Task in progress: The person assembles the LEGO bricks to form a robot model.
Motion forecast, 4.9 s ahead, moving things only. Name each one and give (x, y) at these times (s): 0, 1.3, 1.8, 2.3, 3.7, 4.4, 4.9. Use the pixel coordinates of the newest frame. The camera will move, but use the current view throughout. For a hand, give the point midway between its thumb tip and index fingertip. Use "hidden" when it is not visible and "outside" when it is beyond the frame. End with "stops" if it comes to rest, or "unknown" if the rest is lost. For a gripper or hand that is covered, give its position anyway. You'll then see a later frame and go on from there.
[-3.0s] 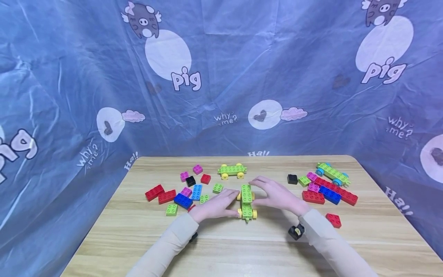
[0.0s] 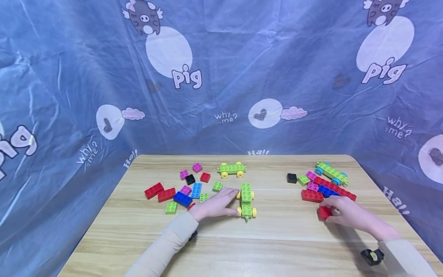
small red square brick: (324, 213) (285, 190) (275, 187) (265, 185) (248, 184) stops
right hand: (329, 217) (291, 195) (281, 191) (271, 189) (253, 186) stops

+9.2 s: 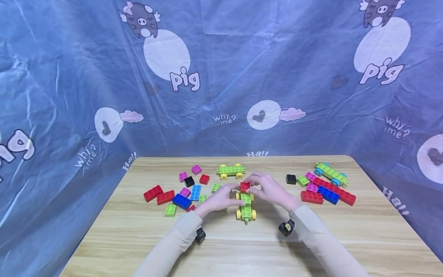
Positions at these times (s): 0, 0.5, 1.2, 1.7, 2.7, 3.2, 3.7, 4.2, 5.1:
small red square brick: (245, 187) (245, 187) (245, 187) (245, 187) (245, 187) (245, 187) (248, 186) (253, 184) (257, 180)
green yellow-wheeled car base with stacked bricks: (246, 205) (246, 206) (246, 205) (246, 205) (246, 206) (247, 205) (248, 205) (253, 202) (257, 198)
right hand: (249, 189) (250, 188) (251, 188) (251, 188) (252, 188) (253, 188) (256, 187) (261, 185) (269, 186)

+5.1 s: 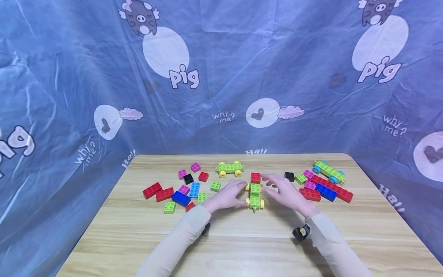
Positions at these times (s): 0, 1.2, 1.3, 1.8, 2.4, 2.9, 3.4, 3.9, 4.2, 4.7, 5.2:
small red square brick: (255, 178) (259, 171) (260, 171) (260, 169) (259, 165) stops
green yellow-wheeled car base with stacked bricks: (255, 195) (258, 188) (258, 188) (259, 186) (258, 181) stops
flat green yellow-wheeled car base: (230, 168) (230, 168) (230, 168) (231, 168) (234, 169) (237, 171) (237, 175) (237, 180) (237, 183) (237, 184) (237, 187)
left hand: (252, 195) (251, 181) (246, 176) (230, 168) (232, 172) (236, 177) (238, 183) (239, 189) (238, 190) (237, 185) (239, 186)
right hand: (267, 184) (268, 192) (268, 192) (268, 191) (267, 187) (268, 188) (269, 188) (261, 189) (249, 196) (249, 207) (248, 204)

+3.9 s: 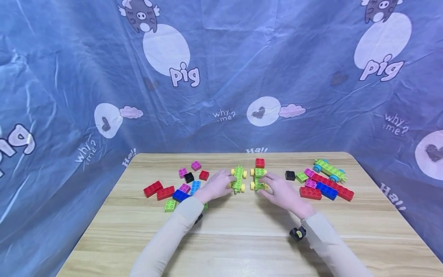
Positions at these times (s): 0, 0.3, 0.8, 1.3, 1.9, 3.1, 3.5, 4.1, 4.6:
flat green yellow-wheeled car base: (238, 178) (238, 182) (238, 183) (238, 186) (238, 193) (241, 204) (242, 207) (244, 209) (245, 210)
left hand: (239, 187) (239, 189) (238, 183) (240, 185) (240, 193) (241, 203) (241, 208) (242, 210) (243, 212)
right hand: (262, 188) (250, 195) (250, 205) (249, 202) (249, 206) (253, 219) (253, 222) (255, 223) (258, 215)

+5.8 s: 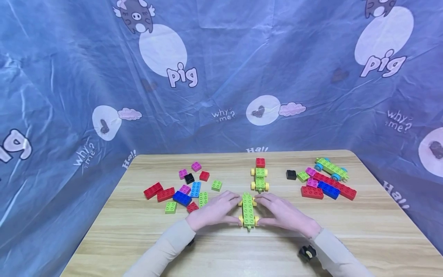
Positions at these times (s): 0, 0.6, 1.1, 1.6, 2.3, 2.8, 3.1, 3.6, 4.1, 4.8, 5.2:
small magenta square brick: (196, 166) (196, 166) (196, 166) (198, 166) (197, 167) (199, 163) (204, 163) (217, 176) (230, 189) (242, 199) (245, 201)
left hand: (246, 212) (214, 170) (200, 163) (200, 171) (199, 169) (203, 163) (208, 166) (220, 178) (233, 190) (245, 200) (249, 202)

